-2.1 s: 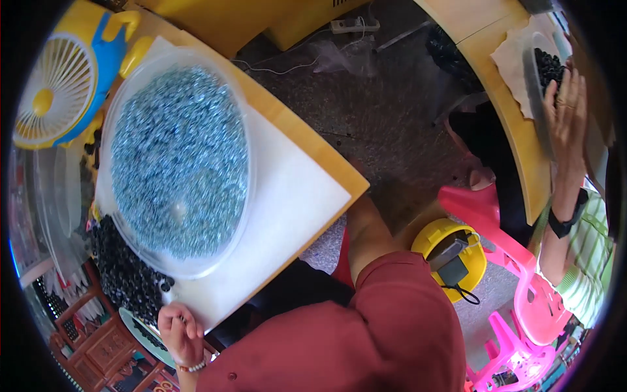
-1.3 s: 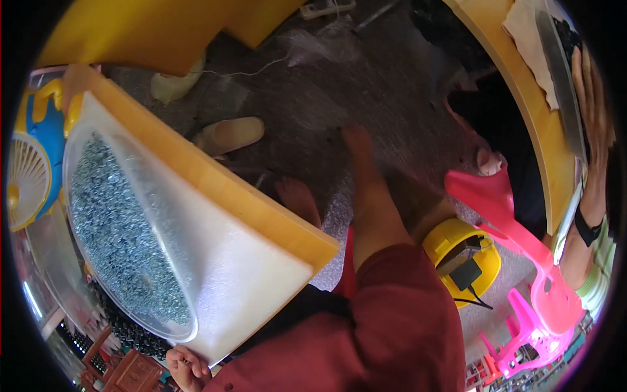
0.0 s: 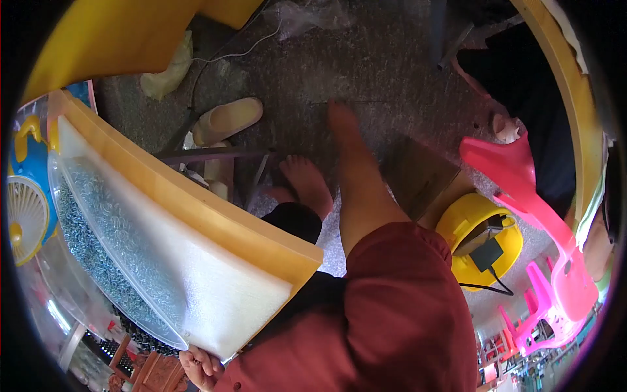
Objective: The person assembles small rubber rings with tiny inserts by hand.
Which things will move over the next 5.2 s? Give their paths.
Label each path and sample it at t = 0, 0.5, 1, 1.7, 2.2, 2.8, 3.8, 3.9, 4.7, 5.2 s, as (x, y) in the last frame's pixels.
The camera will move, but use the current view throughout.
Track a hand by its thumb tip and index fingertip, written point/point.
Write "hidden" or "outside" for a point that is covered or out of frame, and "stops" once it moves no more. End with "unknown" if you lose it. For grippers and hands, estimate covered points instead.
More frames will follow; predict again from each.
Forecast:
black rubber ring: hidden hidden hidden hidden hidden hidden hidden hidden (231, 366) (231, 384)
left hand: (190, 355)/(192, 354) (194, 354)/(194, 349) (210, 346)/(209, 340) (229, 356)/(226, 358) (222, 351)/(220, 347) (203, 350)/(200, 341) (220, 363)/(228, 357) (222, 363)/(231, 358) (227, 371)/(222, 357) (230, 385)/(219, 378)
right hand: (333, 111)/(336, 103) (326, 120)/(328, 111) (347, 195)/(343, 190) (181, 338)/(176, 327) (189, 339)/(172, 336) (222, 351)/(212, 351) (212, 330)/(205, 335) (212, 331)/(203, 336) (199, 331)/(191, 326) (213, 356)/(210, 351)

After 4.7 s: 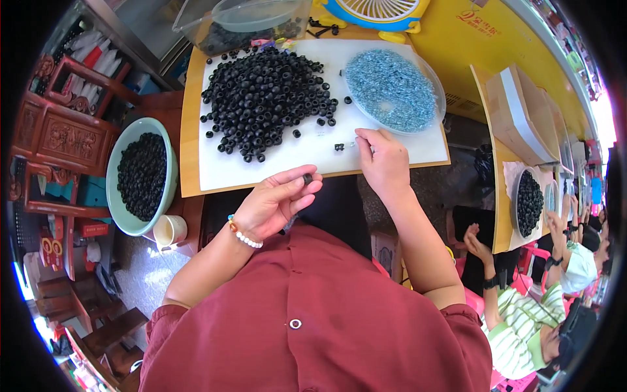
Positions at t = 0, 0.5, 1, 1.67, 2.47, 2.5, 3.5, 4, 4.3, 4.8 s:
black rubber ring: (308, 178) (303, 184) (312, 187) (320, 197) (315, 183) (315, 182) (323, 200) (323, 207) (285, 185) hidden
small black plug insert: (337, 147) (337, 147) (337, 147) (337, 147) (333, 160) (329, 166) (327, 195) hidden hidden hidden
tiny metal spring: hidden (355, 151) (325, 185) hidden hidden hidden hidden hidden hidden hidden
left hand: (301, 177)/(315, 166) (296, 185)/(306, 169) (303, 187)/(315, 173) (313, 195)/(324, 187) (304, 181)/(315, 171) (304, 182)/(315, 171) (314, 201)/(319, 190) (317, 207)/(319, 199) (277, 189)/(285, 169) (134, 182)/(130, 174)
right hand: (365, 138)/(364, 131) (360, 151)/(362, 148) (332, 185)/(333, 172) (330, 194)/(332, 188) (340, 159)/(340, 153) (337, 164)/(336, 158) (334, 203)/(331, 184) (332, 209)/(330, 199) (329, 188)/(330, 163) (333, 133)/(331, 129)

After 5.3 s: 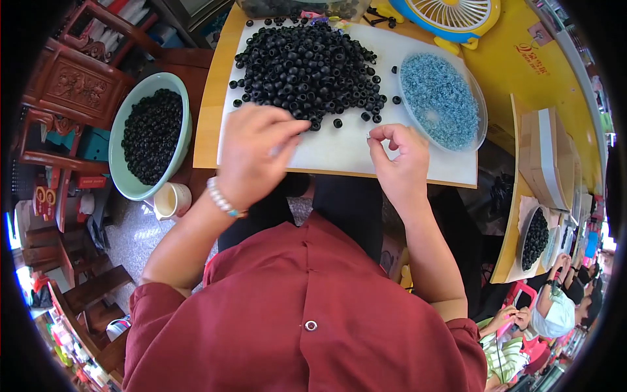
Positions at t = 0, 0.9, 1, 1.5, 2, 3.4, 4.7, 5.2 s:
black rubber ring: (338, 123) (342, 183) (339, 182) (343, 187) (350, 212) (351, 198) (354, 205) (350, 199)
small black plug insert: (380, 148) (380, 148) (380, 148) (380, 148) (380, 148) (363, 195) (364, 199) (358, 197)
tiny metal spring: (369, 139) (362, 184) (363, 184) (358, 191) hidden hidden hidden hidden
left hand: (291, 135)/(299, 122) (340, 185)/(354, 166) (337, 184)/(353, 165) (336, 187)/(348, 169) (343, 209)/(353, 202) (340, 196)/(353, 182) (343, 205)/(353, 192) (341, 200)/(350, 189)
right hand: (378, 139)/(381, 134) (372, 186)/(370, 176) (372, 188)/(371, 178) (369, 196)/(370, 185) (358, 208)/(366, 203) (372, 194)/(374, 185) (375, 200)/(381, 193) (366, 208)/(374, 196)

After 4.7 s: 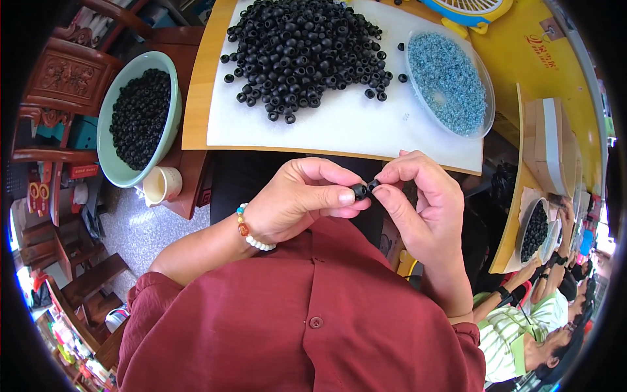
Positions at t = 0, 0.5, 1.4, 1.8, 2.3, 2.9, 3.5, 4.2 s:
black rubber ring: (360, 191) (355, 184) (352, 186) (265, 130) hidden hidden hidden hidden
black rubber ring: (290, 119) (290, 119) (290, 119) (290, 119) (290, 119) (290, 119) (304, 139) (321, 164)
tiny metal spring: hidden hidden hidden hidden hidden (398, 130) (398, 131) (344, 174)
left hand: (347, 190)/(359, 176) (344, 184)/(354, 172) (341, 183)/(348, 175) (254, 135)/(265, 112) (130, 120)/(126, 112) (302, 122)/(293, 117) (297, 121)/(297, 115) (313, 164)/(325, 150)
right hand: (383, 186)/(390, 179) (373, 193)/(382, 181) (357, 191)/(366, 179) (383, 154)/(391, 134) (409, 122)/(412, 117) (406, 129)/(409, 126) (406, 130)/(409, 128) (355, 176)/(352, 164)

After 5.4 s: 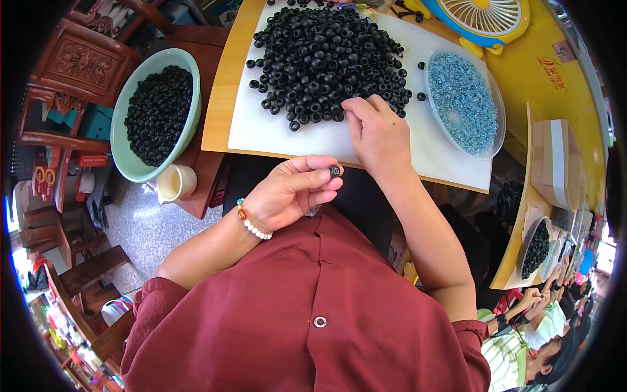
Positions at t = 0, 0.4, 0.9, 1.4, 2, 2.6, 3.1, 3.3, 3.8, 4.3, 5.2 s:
black rubber ring: (334, 171) (332, 161) (337, 164) (352, 186) (351, 193) (355, 196) (355, 192) (355, 192) (360, 193) (358, 198) (314, 161)
small black plug insert: hidden (352, 110) (366, 138) (364, 184) (360, 189) (363, 192) (361, 189) (360, 189) (367, 190) (369, 194) hidden
left hand: (323, 169)/(333, 159) (322, 160)/(332, 150) (324, 162)/(336, 150) (338, 181)/(352, 166) (341, 191)/(352, 176) (344, 194)/(354, 178) (342, 188)/(356, 175) (340, 190)/(354, 176) (346, 191)/(356, 177) (348, 199)/(356, 182) (298, 163)/(301, 149)
right hand: (356, 111)/(355, 106) (359, 115)/(360, 108) (379, 143)/(376, 136) (379, 182)/(371, 170) (375, 184)/(367, 177) (381, 187)/(378, 182) (361, 200)/(366, 179) (360, 197)/(365, 182) (375, 194)/(372, 183) (376, 201)/(378, 188) (351, 182)/(355, 155)

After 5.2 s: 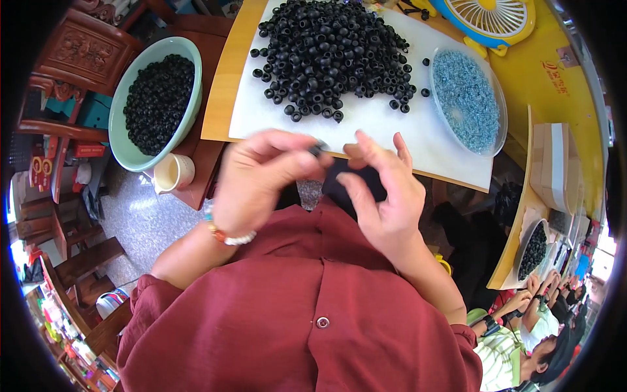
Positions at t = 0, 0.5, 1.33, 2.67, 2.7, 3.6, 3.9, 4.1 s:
black rubber ring: (338, 116) (338, 116) (351, 158) (344, 157) (343, 156) (367, 169) (364, 171) (356, 168)
small black plug insert: hidden hidden (361, 157) (385, 134) stops
left hand: (301, 152)/(304, 137) (164, 91)/(160, 82) (345, 148)/(352, 148) (337, 152)/(348, 149) (336, 152)/(347, 149) (354, 167)/(367, 155) (353, 167)/(367, 159) (345, 161)/(359, 154)
right hand: (354, 173)/(359, 146) (341, 125)/(352, 116) (370, 163)/(377, 159) (458, 106)/(462, 106) (461, 107)/(464, 107) (386, 166)/(384, 153) (375, 180)/(374, 161) (374, 184)/(372, 158)

